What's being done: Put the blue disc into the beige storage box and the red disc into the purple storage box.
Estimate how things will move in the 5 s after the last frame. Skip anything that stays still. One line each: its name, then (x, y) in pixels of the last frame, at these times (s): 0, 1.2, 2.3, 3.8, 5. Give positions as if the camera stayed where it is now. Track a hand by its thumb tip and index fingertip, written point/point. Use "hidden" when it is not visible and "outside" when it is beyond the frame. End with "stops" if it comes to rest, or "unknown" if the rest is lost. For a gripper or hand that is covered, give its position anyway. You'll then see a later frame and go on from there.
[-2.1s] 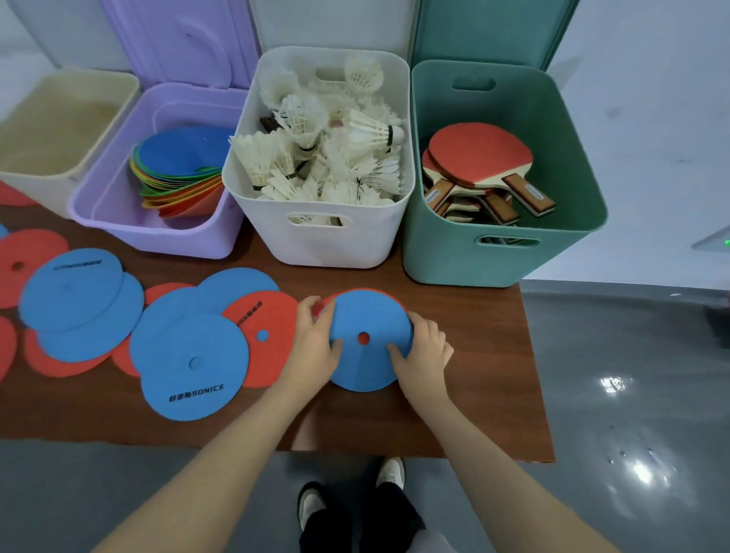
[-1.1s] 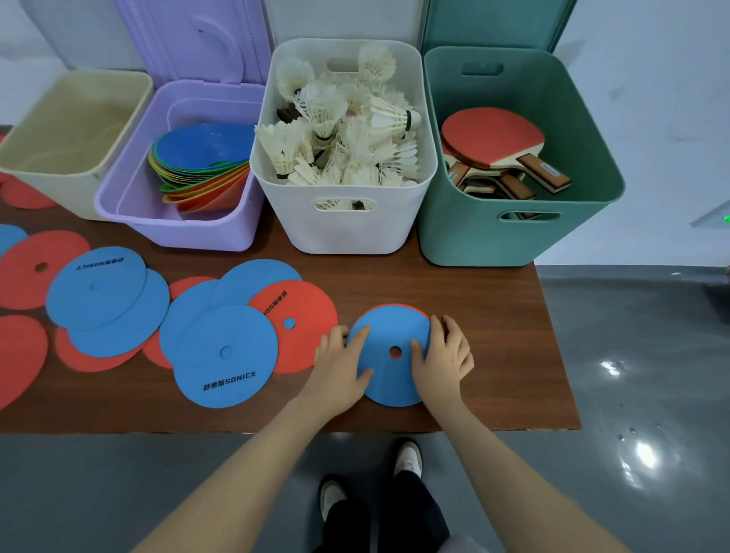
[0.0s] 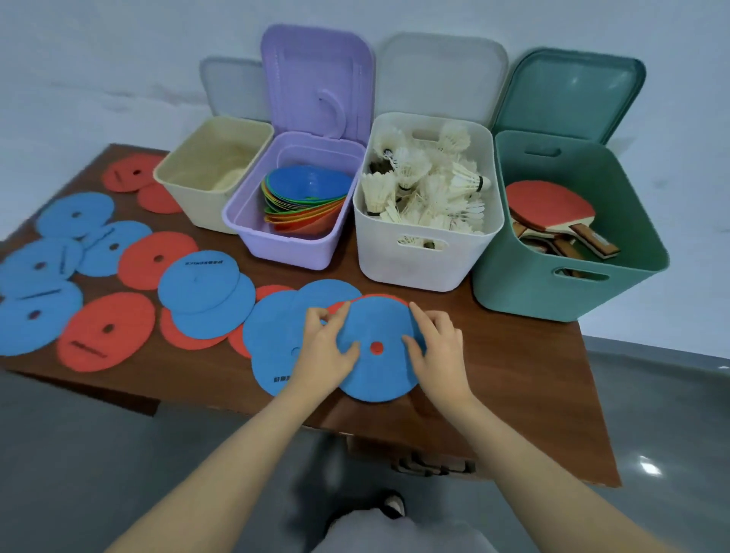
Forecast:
stack of blue and red discs: (378, 348) (217, 156) (218, 185) stops
blue flat disc: (281, 356) (281, 356) (281, 356) (320, 326) (279, 339)
red flat disc: (338, 309) (338, 309) (338, 309) (342, 293) (295, 298)
blue flat disc: (327, 293) (327, 293) (327, 293) (334, 287) (304, 296)
blue flat disc: (269, 316) (269, 316) (269, 316) (278, 361) hidden
left hand: (359, 339)/(345, 296) (200, 144)/(200, 115) (239, 281)/(250, 262) (298, 313)/(305, 285) (260, 328)/(267, 295)
right hand: (408, 336)/(412, 302) (232, 138)/(242, 121) (287, 286)/(298, 276) (340, 321)/(372, 312) (295, 330)/(329, 315)

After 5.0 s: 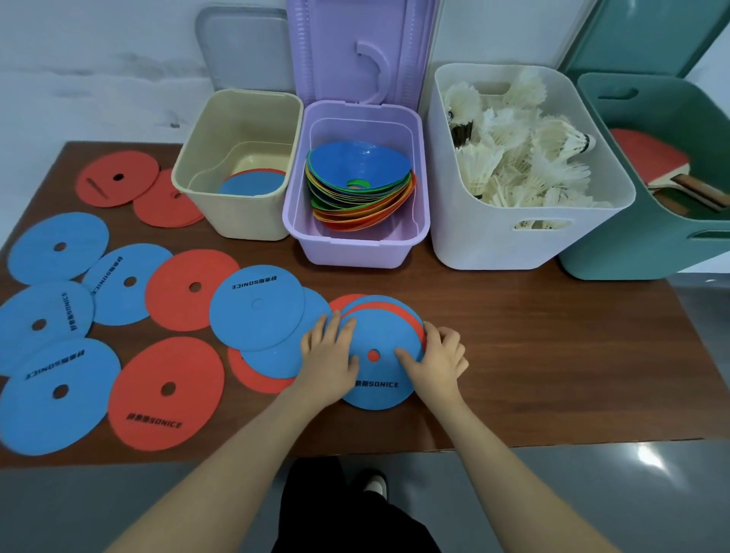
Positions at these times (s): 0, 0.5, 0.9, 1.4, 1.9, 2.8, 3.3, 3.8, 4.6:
blue flat disc: (374, 357) (379, 371) (345, 343) (246, 180) (253, 173) (253, 183) stops
red flat disc: (388, 309) (390, 318) (347, 285) (232, 102) (252, 118) (274, 167) stops
blue flat disc: (380, 300) (387, 308) (340, 275) (217, 92) (246, 107) hidden hidden hidden hidden
blue flat disc: (257, 307) (257, 307) (257, 307) (257, 307) (257, 307) (257, 307) (261, 306) (291, 333) (284, 350)
blue flat disc: (290, 341) (290, 341) (290, 341) (290, 341) (290, 341) (290, 341) (294, 343) (296, 379) hidden
red flat disc: (257, 377) (257, 377) (257, 377) (257, 377) (257, 377) (257, 377) (257, 377) (253, 387) (249, 301)
left hand: (356, 350)/(352, 310) (378, 360)/(355, 305) (333, 338)/(300, 281) (224, 161)/(183, 108) (234, 134)/(219, 98) (233, 288)/(228, 264) (253, 320)/(234, 280) (266, 352)/(256, 305) (260, 356)/(251, 314)
right hand: (397, 345)/(425, 320) (404, 353)/(425, 315) (372, 324)/(383, 282) (265, 152)/(274, 101) (273, 135)/(280, 116) (302, 281)/(301, 266) (301, 331)/(338, 300) (311, 344)/(337, 313) (310, 361)/(321, 321)

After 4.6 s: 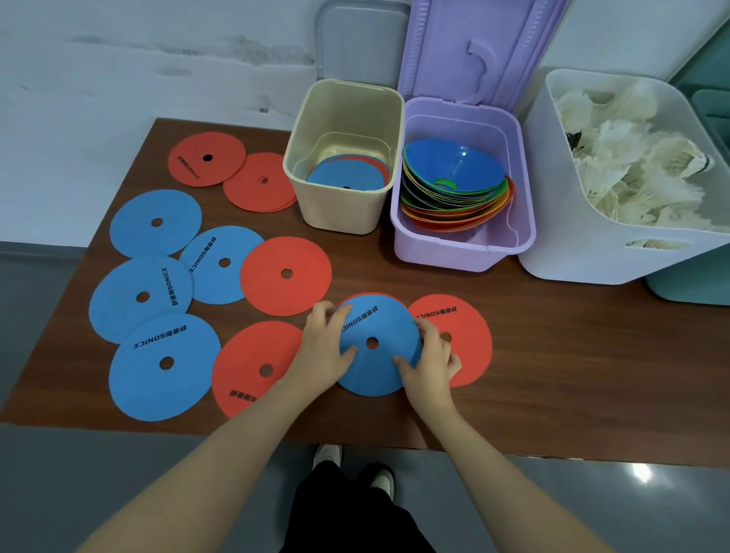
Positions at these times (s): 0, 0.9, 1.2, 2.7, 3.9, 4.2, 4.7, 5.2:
red flat disc: (456, 336) (474, 316) hidden hidden hidden hidden hidden hidden
blue flat disc: (373, 343) (443, 341) (436, 355) (346, 138) (344, 172) stops
red flat disc: (286, 275) (286, 275) (286, 275) (286, 275) (286, 275) (286, 275) (286, 275) (291, 239)
red flat disc: (259, 367) (259, 367) (259, 367) (259, 367) (259, 367) (263, 373) (256, 348) (274, 274)
left hand: (353, 347)/(345, 305) (428, 351)/(417, 304) (424, 364)/(412, 314) (332, 132)/(317, 80) (243, 347)/(239, 311) (248, 377)/(252, 330) (246, 350)/(250, 296) (263, 268)/(258, 221)
right hand: (401, 356)/(414, 319) (466, 352)/(491, 327) (463, 366)/(484, 335) (372, 125)/(387, 92) (291, 350)/(308, 321) (291, 362)/(305, 327) (295, 340)/(307, 309) (306, 274)/(331, 250)

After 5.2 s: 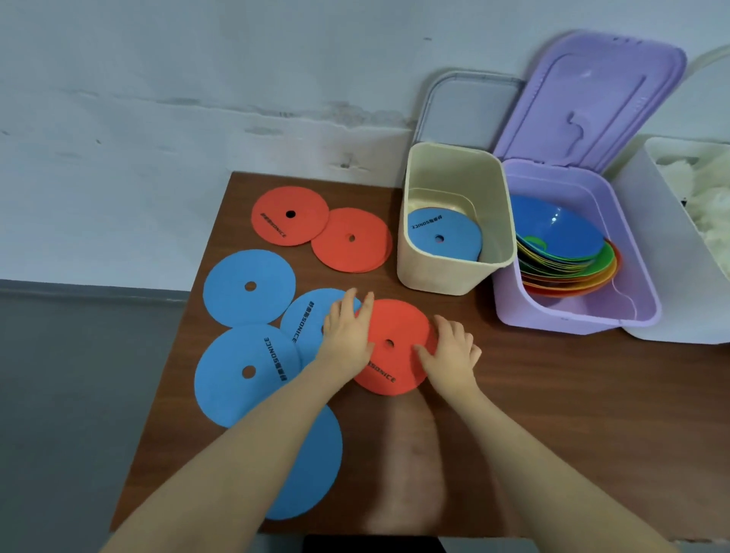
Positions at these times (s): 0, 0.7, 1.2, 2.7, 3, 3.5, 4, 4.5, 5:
red flat disc: (397, 304) hidden hidden hidden hidden hidden hidden hidden (395, 288)
red flat disc: (390, 345) (386, 359) (302, 423) (305, 454) (307, 452) (304, 467) (306, 478) (331, 466) (393, 350)
blue flat disc: (303, 458) (303, 458) (303, 458) hidden hidden (355, 456) (357, 452) hidden hidden
left hand: (372, 337)/(366, 288) (367, 363)/(359, 314) (290, 420)/(260, 377) (290, 460)/(258, 405) (290, 455)/(260, 403) (284, 478)/(249, 429) (295, 492)/(260, 425) (322, 480)/(291, 407) (378, 352)/(357, 286)
right hand: (416, 342)/(435, 315) (416, 369)/(431, 335) (335, 421)/(343, 394) (324, 459)/(345, 416) (322, 455)/(349, 403) (322, 475)/(356, 427) (330, 484)/(347, 438) (359, 463)/(362, 421) (429, 347)/(438, 310)

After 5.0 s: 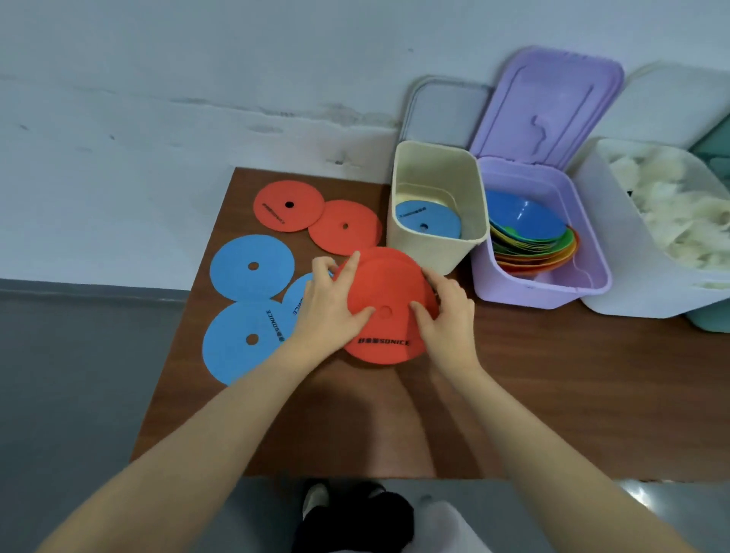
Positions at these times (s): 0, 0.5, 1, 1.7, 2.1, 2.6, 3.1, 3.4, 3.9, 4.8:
red flat disc: (384, 310) (443, 186) (423, 218) stops
blue flat disc: (250, 340) (250, 340) (250, 340) (258, 336) (256, 339) (299, 305) (328, 314) (324, 321) (318, 318) (270, 281)
blue flat disc: (298, 294) (298, 294) (298, 294) (298, 294) (298, 294) (342, 288) hidden hidden hidden hidden
left hand: (372, 309)/(353, 251) (440, 175)/(425, 125) (406, 198)/(405, 177) (256, 324)/(238, 288) (252, 346)/(247, 299) (290, 301)/(289, 259) (313, 312)/(306, 275) (310, 324)/(303, 279) (303, 310)/(289, 272) (250, 281)/(236, 246)
right hand: (415, 301)/(422, 271) (478, 174)/(485, 146) (453, 200)/(453, 186) (298, 314)/(304, 294) (281, 344)/(297, 307) (330, 307)/(333, 285) (345, 311)/(367, 288) (343, 315)/(354, 285) (337, 303)/(338, 270) (277, 275)/(298, 248)

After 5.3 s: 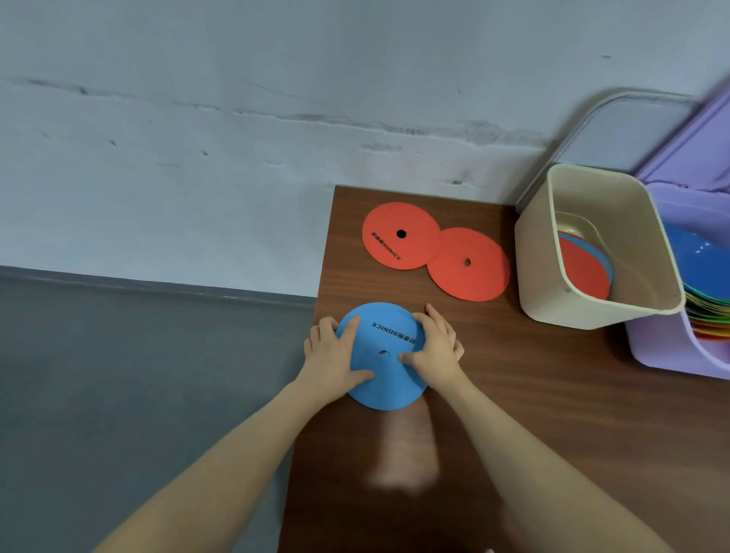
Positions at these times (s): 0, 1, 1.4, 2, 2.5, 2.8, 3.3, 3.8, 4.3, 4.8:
blue flat disc: (382, 355) (382, 375) (402, 363) (610, 217) (581, 266) stops
red flat disc: (401, 235) (401, 235) (401, 235) (401, 235) (401, 235) (401, 235) (401, 235) (400, 265) (425, 324) (428, 340)
red flat disc: (468, 263) (468, 263) (468, 263) (468, 263) (468, 263) (468, 263) (463, 265) (452, 284) hidden hidden
left hand: (374, 367)/(356, 312) (368, 388)/(354, 320) (386, 366)/(374, 309) (596, 209)/(600, 143) (546, 230)/(542, 187) (456, 228)/(450, 197) (408, 239)/(398, 207) (403, 278)/(398, 244) (416, 336)/(410, 292) (426, 344)/(410, 297)
right hand: (399, 355)/(411, 313) (401, 367)/(412, 330) (430, 356)/(439, 320) (671, 207)/(701, 168) (615, 239)/(621, 219) (528, 232)/(526, 213) (450, 248)/(471, 230) (444, 259)/(455, 246) (442, 323)/(457, 292) (447, 344)/(472, 314)

